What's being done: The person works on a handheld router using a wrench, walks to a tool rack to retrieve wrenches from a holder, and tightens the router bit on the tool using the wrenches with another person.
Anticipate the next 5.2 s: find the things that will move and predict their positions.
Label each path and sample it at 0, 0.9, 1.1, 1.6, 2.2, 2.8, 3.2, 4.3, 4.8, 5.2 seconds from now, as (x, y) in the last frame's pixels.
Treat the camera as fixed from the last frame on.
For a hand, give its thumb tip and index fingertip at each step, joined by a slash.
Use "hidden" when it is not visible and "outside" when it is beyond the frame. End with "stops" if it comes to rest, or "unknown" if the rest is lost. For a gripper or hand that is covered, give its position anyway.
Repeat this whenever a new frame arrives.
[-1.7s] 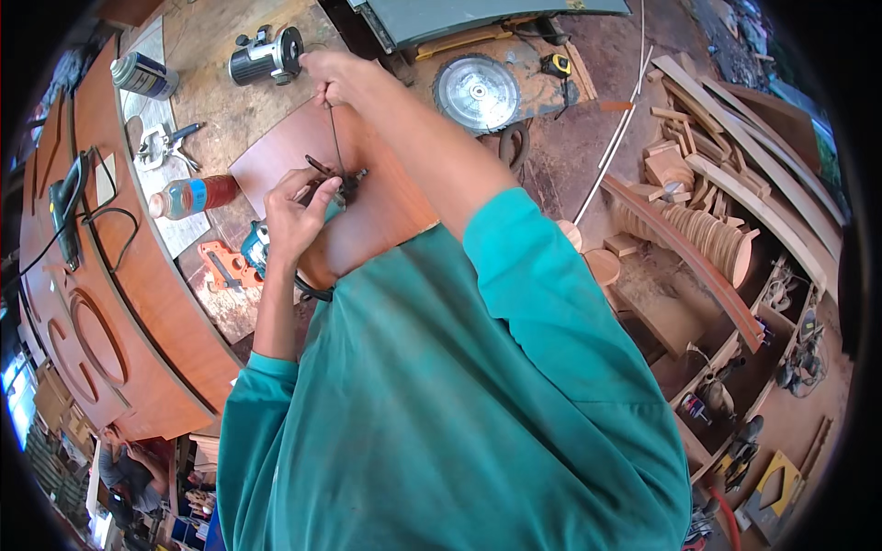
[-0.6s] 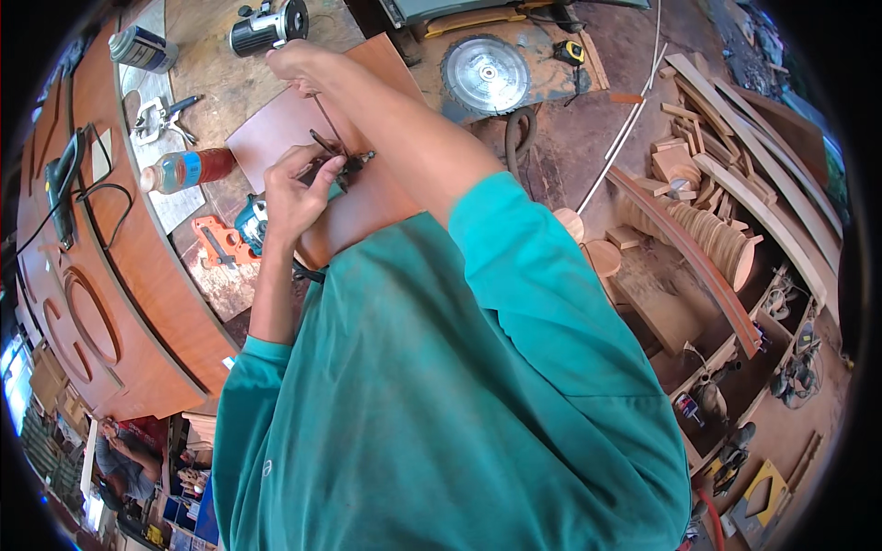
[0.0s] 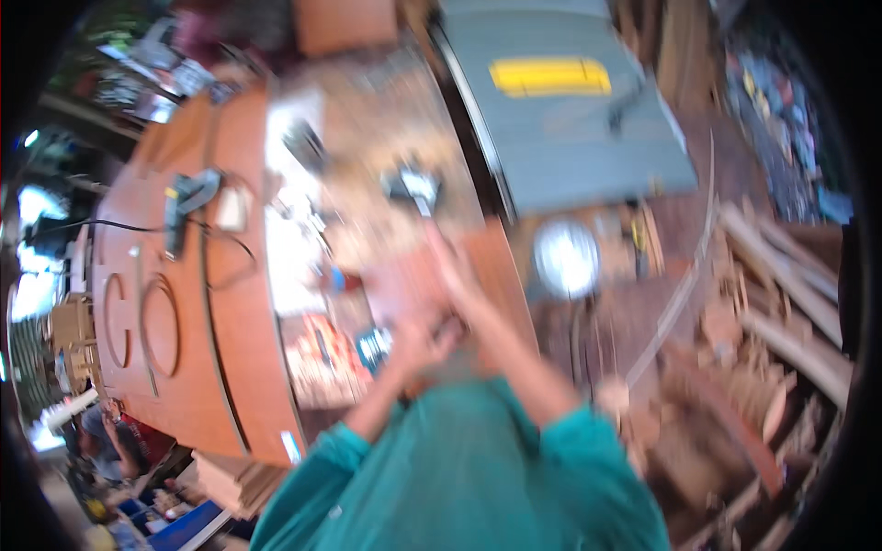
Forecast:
large black open-end wrench: (452, 276) (463, 277) (465, 284) (460, 288) (469, 288) (470, 296) (472, 296) (474, 292) (471, 297) (478, 301)
left hand: (456, 325)/(455, 312) (468, 332)/(456, 317) (461, 337)/(456, 321) (462, 342)/(460, 318) (464, 343)/(464, 324) (461, 344)/(469, 323) (464, 346)/(469, 324) (475, 330)/(466, 311) (472, 325)/(461, 321) (478, 340)/(472, 333)
right hand: (437, 223)/(424, 238) (458, 274)/(452, 256) (437, 300)/(460, 260) (436, 290)/(456, 266) (441, 295)/(468, 264) (452, 288)/(465, 276) (455, 289)/(467, 277) (473, 254)/(462, 256) (464, 239)/(458, 230) (482, 218)/(476, 220)

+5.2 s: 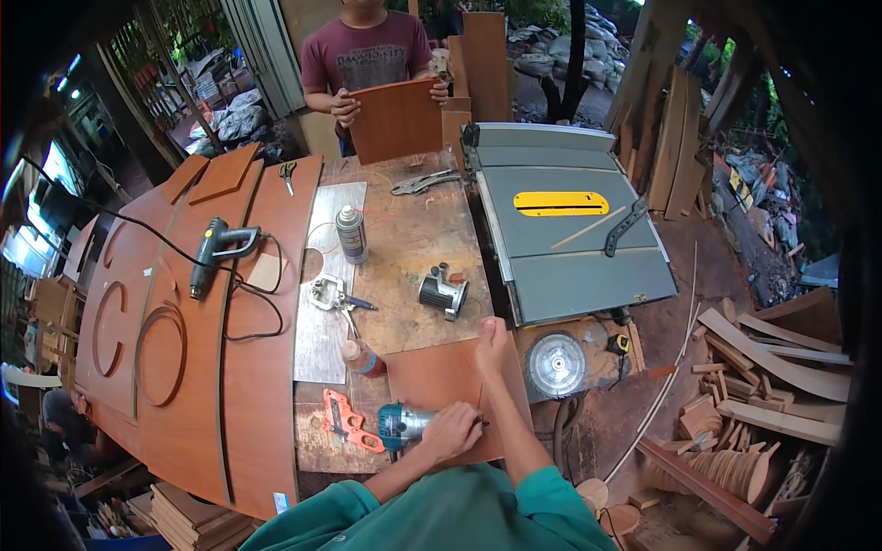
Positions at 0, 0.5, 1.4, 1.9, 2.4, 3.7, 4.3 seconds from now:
large black open-end wrench: (482, 388) (479, 389) (474, 390) (474, 385) (475, 381) (463, 381) (469, 385)
small black wrench: hidden hidden (455, 415) (460, 412) (465, 410) (448, 393) (461, 390)
left hand: (480, 421)/(475, 415) (477, 424)/(473, 415) (472, 422)/(471, 412) (466, 413)/(465, 411) (477, 415)/(475, 402) (466, 396)/(465, 389) (465, 400)/(463, 393)
right hand: (492, 318)/(485, 320) (474, 248)/(464, 264) (485, 298)/(470, 308) (467, 313)/(456, 324) (481, 338)/(471, 355) (466, 327)/(458, 345) (468, 322)/(461, 339)

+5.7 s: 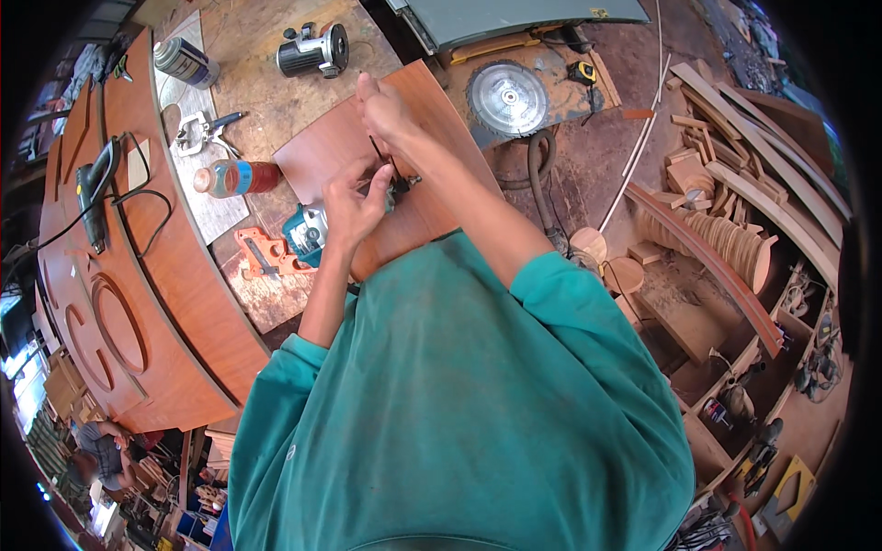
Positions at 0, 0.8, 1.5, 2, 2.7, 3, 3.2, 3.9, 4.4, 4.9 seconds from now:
large black open-end wrench: (384, 147) (379, 150) (372, 123) (380, 143) (386, 139) (384, 145) (393, 126) (382, 139) (388, 146) (387, 145)
small black wrench: (378, 153) (379, 161) (378, 155) (377, 151) (372, 138) (371, 140) (365, 130) (366, 140) (364, 149) (367, 151)
left hand: (387, 165)/(381, 159) (385, 169)/(382, 160) (391, 184)/(389, 171) (390, 168)/(389, 162) (387, 160)/(382, 149) (386, 151)/(381, 153) (380, 139)/(374, 154) (379, 149)/(377, 162) (376, 155)/(375, 157) (378, 157)/(377, 158)
right hand: (360, 72)/(356, 96) (355, 86)/(358, 110) (337, 105)/(355, 127) (374, 79)/(367, 111) (362, 79)/(358, 104) (362, 81)/(358, 105) (387, 71)/(376, 98) (361, 86)/(359, 105) (368, 85)/(363, 107) (372, 80)/(367, 102)

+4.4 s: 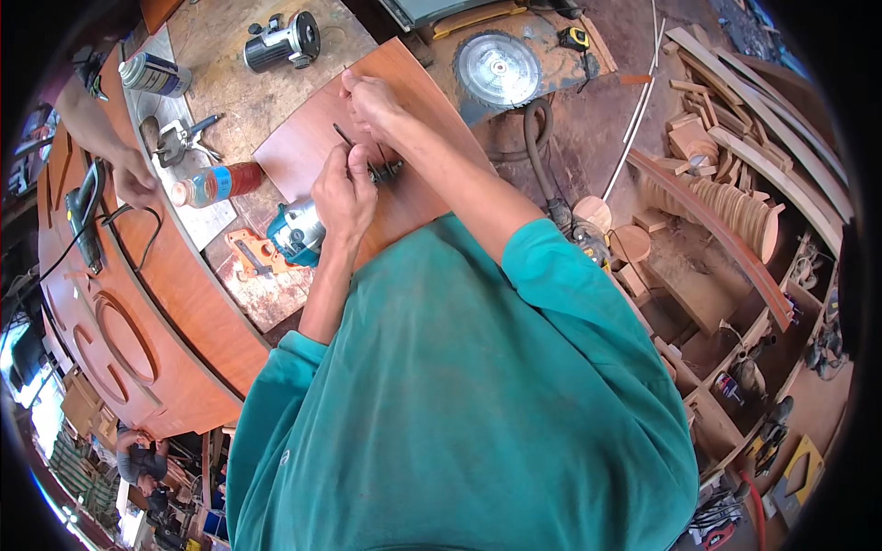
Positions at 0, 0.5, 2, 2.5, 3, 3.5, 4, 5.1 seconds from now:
teal and silver trim router: (306, 226) (304, 226) (300, 225) (300, 226) (302, 228) (300, 228) (301, 224) (293, 240)
large black open-end wrench: (372, 131) (371, 129) (366, 135) (366, 139) (366, 141) (347, 117) (350, 113) (325, 125)
small black wrench: (345, 138) (347, 139) (332, 135) (337, 142) (346, 153) (342, 156) (348, 157) (296, 154)
left hand: (357, 144)/(358, 145) (360, 145)/(359, 145) (345, 140)/(346, 146) (350, 145)/(350, 154) (356, 152)/(353, 164) (354, 145)/(354, 157) (359, 147)/(358, 157) (299, 148)/(319, 156)
right hand: (344, 70)/(342, 93) (349, 64)/(345, 87) (349, 44)/(347, 85) (348, 47)/(348, 91) (352, 50)/(354, 103) (328, 47)/(348, 92) (334, 56)/(354, 101) (275, 38)/(289, 75)

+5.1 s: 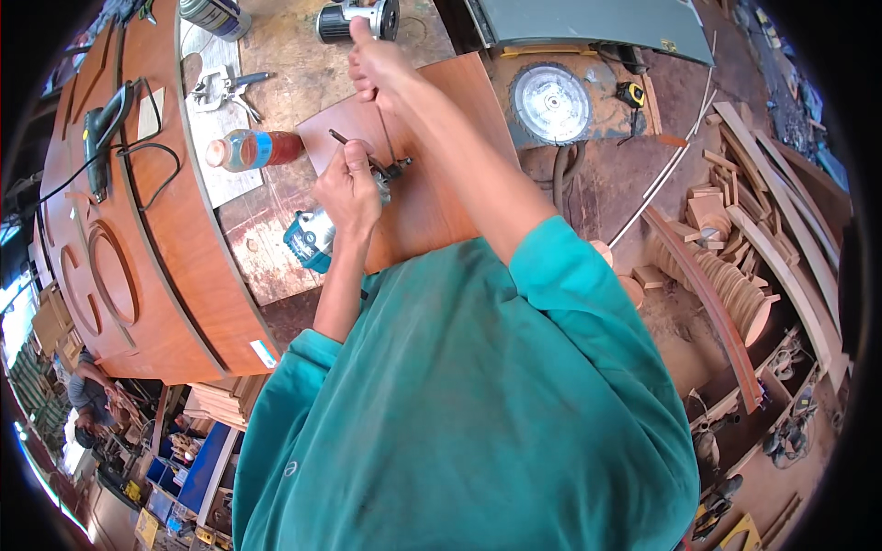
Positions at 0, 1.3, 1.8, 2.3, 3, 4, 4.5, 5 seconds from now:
teal and silver trim router: (321, 229) (318, 228) (312, 227) (314, 227) (313, 231) (354, 205) (346, 208) (346, 208)
large black open-end wrench: (382, 120) (348, 95) (329, 113) (418, 70) (420, 160) (423, 104) (465, 119) (465, 119)
small black wrench: (345, 142) (351, 143) (349, 139) (348, 136) (351, 143) (331, 114) hidden hidden
left hand: (351, 138)/(366, 149) (360, 145)/(362, 149) (357, 141)/(358, 132) (376, 144)/(368, 140) (371, 149)/(366, 144) (365, 136)/(356, 123) (372, 111)/(373, 116) (335, 88)/(326, 105)
right hand: (356, 13)/(359, 57) (312, 99)/(333, 115) (303, 101)/(329, 113) (394, 62)/(401, 72) (391, 173)/(397, 172) (389, 72)/(393, 68) (468, 205)/(470, 203) (528, 346)/(528, 342)

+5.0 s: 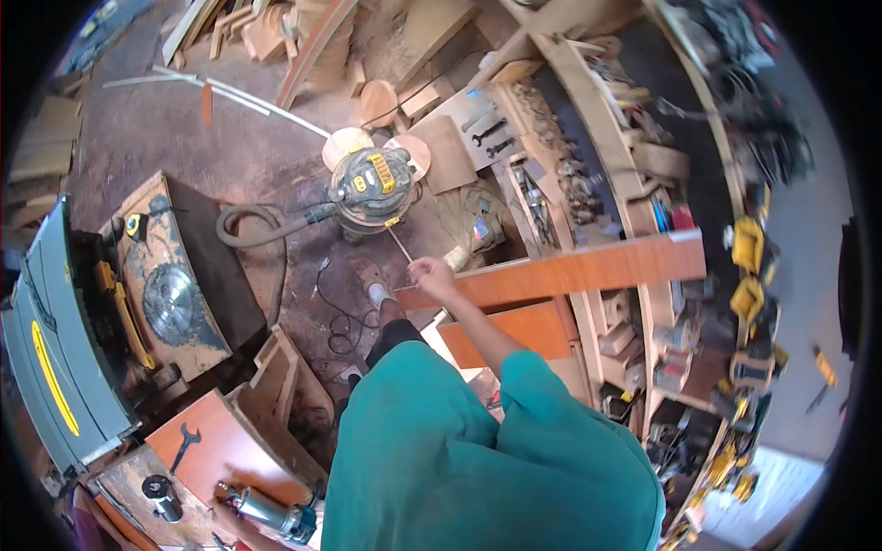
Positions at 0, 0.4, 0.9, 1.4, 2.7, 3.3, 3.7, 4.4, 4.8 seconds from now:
left hand: (210, 493)/(224, 495) (213, 487)/(225, 488) (215, 443)/(226, 446) (212, 431)/(222, 434) (214, 386)/(223, 391) (193, 351)/(200, 354) (183, 337)/(191, 335) (153, 428)/(158, 419) (200, 513)/(200, 502)
right hand: (412, 263)/(409, 263) (469, 174)/(478, 177) (501, 158)/(503, 163) (493, 161)/(499, 161) (508, 168)/(520, 169) (424, 266)/(424, 265) (431, 299)/(428, 316) (408, 327)/(405, 313) (396, 306)/(391, 303)

